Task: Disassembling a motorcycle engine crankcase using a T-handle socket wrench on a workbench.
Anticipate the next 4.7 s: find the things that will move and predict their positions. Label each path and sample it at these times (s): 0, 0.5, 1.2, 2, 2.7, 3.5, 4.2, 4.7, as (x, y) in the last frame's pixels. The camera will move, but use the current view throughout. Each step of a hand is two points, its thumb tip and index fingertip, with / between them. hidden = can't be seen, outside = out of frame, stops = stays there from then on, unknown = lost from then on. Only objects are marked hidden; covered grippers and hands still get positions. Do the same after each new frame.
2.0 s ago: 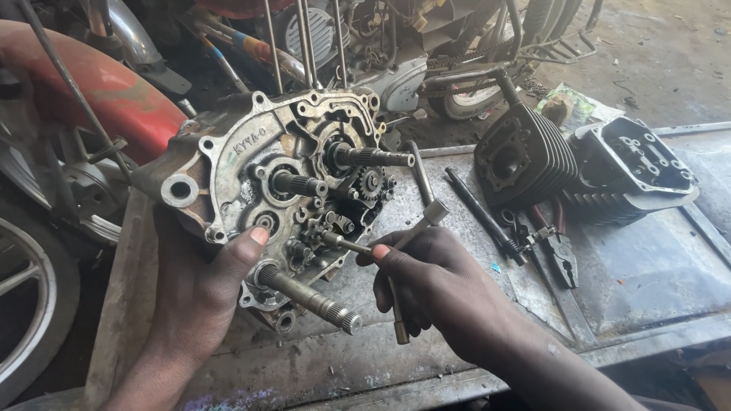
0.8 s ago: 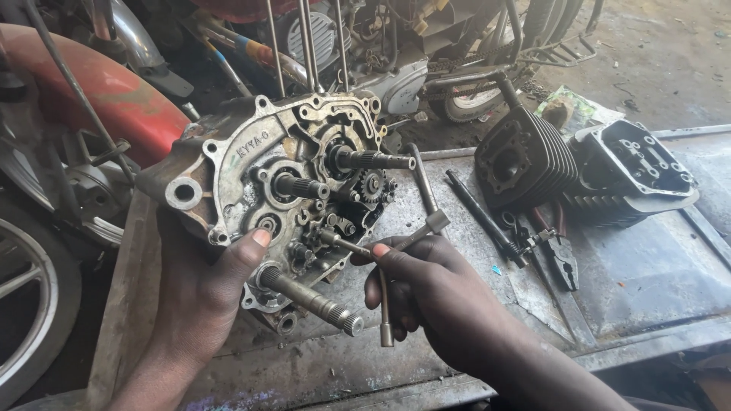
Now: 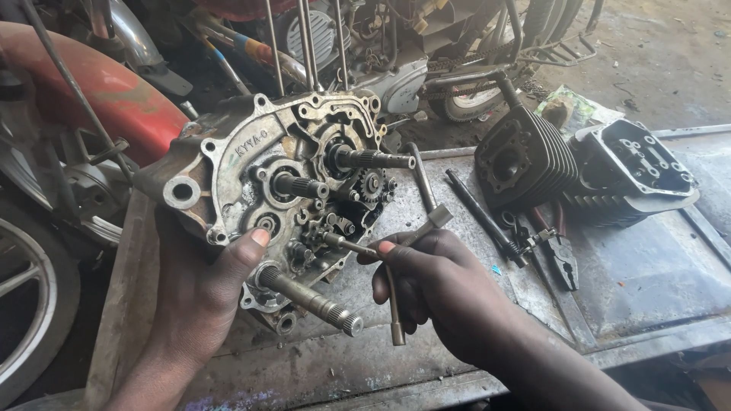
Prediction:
left hand: (261, 225)/(227, 156) (260, 228)/(217, 160) (260, 226)/(218, 158) (263, 228)/(218, 161) (260, 229)/(218, 164) (261, 230)/(215, 168) (260, 230)/(215, 162) (261, 229)/(218, 163)
right hand: (377, 246)/(380, 298) (363, 268)/(353, 259) (378, 239)/(379, 264) (378, 244)/(370, 266) (374, 250)/(372, 294) (370, 272)/(353, 255) (380, 249)/(371, 261) (382, 266)/(378, 296)

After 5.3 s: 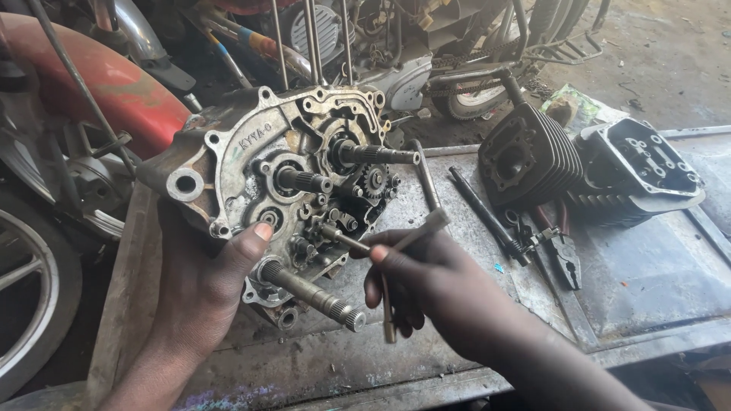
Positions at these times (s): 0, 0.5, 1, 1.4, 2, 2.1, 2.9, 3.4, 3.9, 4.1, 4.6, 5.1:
three-way metal socket wrench: (383, 255) (390, 254) (387, 253) (396, 264) (386, 253) (396, 258) (390, 248) (398, 255) (388, 251) (391, 262) (390, 258) (387, 250)
left hand: (261, 225)/(218, 158) (263, 222)/(226, 154) (261, 222)/(221, 154) (267, 220)/(245, 152) (266, 217)/(237, 146) (264, 221)/(227, 152) (262, 221)/(223, 153) (263, 222)/(219, 154) (263, 221)/(218, 153) (264, 220)/(236, 147) (263, 220)/(231, 150) (263, 220)/(221, 150)
right hand: (373, 255)/(356, 255) (376, 250)/(382, 296) (382, 245)/(382, 265) (374, 262)/(364, 244) (384, 245)/(376, 265) (373, 259)/(361, 249) (392, 234)/(374, 246) (381, 255)/(364, 247) (387, 240)/(366, 249) (368, 260)/(351, 247) (377, 243)/(364, 289) (385, 237)/(364, 247)

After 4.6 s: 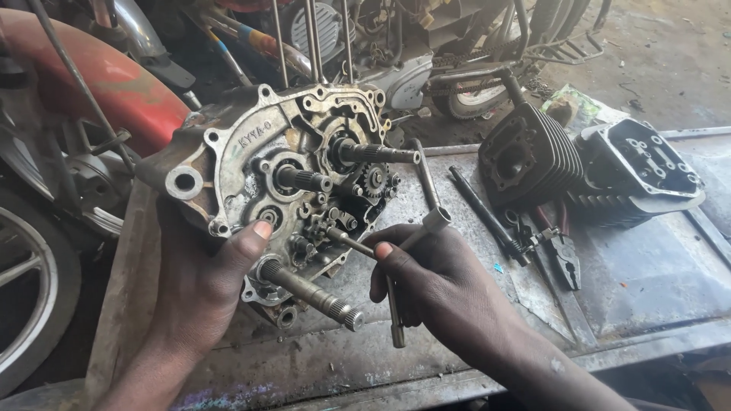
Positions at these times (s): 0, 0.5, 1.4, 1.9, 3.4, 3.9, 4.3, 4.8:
three-way metal socket wrench: (389, 258) (387, 251) (388, 252) (395, 262) (390, 253) (405, 255) (389, 255) (402, 267)
right hand: (377, 244)/(363, 290) (385, 237)/(363, 247) (385, 239)/(368, 250) (379, 264)/(362, 251) (388, 243)/(373, 248) (383, 256)/(371, 252) (390, 242)/(374, 248) (381, 275)/(368, 273)

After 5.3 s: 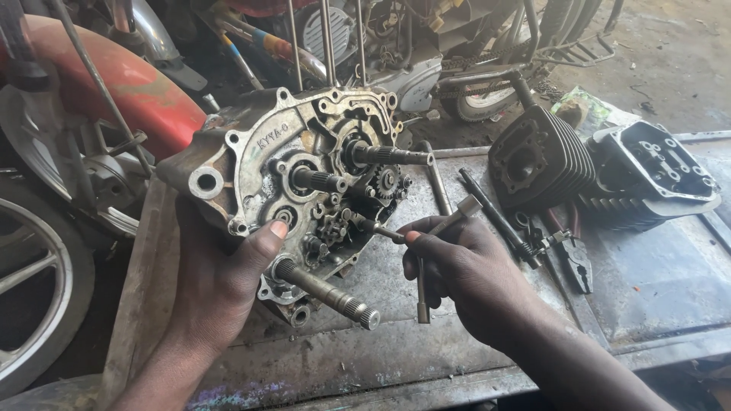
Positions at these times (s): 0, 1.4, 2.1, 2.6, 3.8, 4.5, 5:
three-way metal socket wrench: (419, 242) (408, 242) (419, 244) (416, 240) (413, 252) (406, 254) (418, 245)
left hand: (278, 222)/(241, 156) (286, 242)/(241, 165) stops
right hand: (408, 236)/(397, 249) (373, 235)/(387, 266) (393, 230)/(375, 244) (378, 226)/(394, 256) (390, 234)/(407, 261) (391, 245)/(393, 264) (387, 229)/(388, 253)

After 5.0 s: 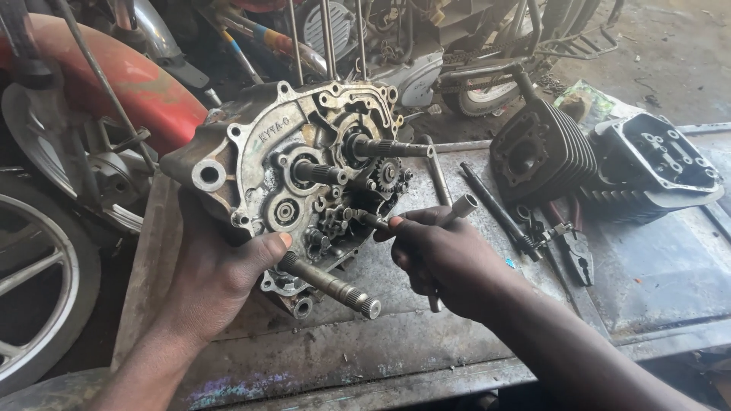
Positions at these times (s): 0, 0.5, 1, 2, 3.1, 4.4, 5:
three-way metal socket wrench: (420, 237) (409, 249) (423, 240) (420, 239) (415, 246) (423, 238) (412, 248)
right hand: (389, 221)/(390, 245) (385, 249)/(401, 257) (399, 224)/(376, 235) (398, 225)/(375, 234) (386, 233)/(382, 247) (390, 229)/(390, 254) (404, 271)/(379, 238)

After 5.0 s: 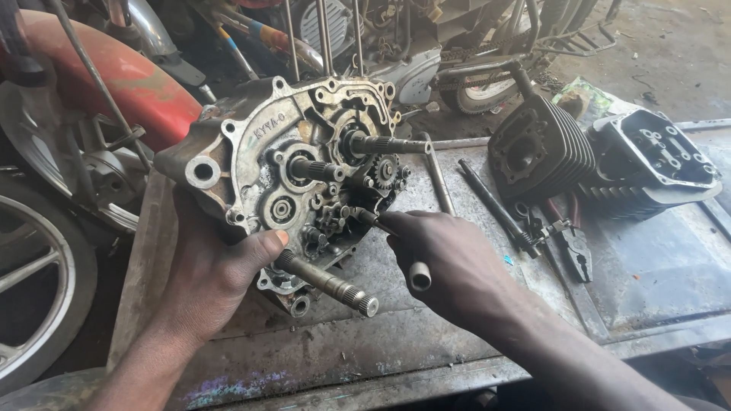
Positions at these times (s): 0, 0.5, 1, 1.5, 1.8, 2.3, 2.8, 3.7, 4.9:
three-way metal socket wrench: (411, 245) (420, 228) (417, 239) (421, 234) (420, 236) (425, 233) (425, 242) (420, 226) (424, 229)
right hand: (403, 268)/(377, 235) (403, 233)/(382, 221) (428, 266)/(387, 230) (400, 232)/(386, 245) (404, 232)/(392, 239) (406, 230)/(394, 234) (429, 264)/(414, 257) (416, 212)/(391, 238) (419, 216)/(392, 234)

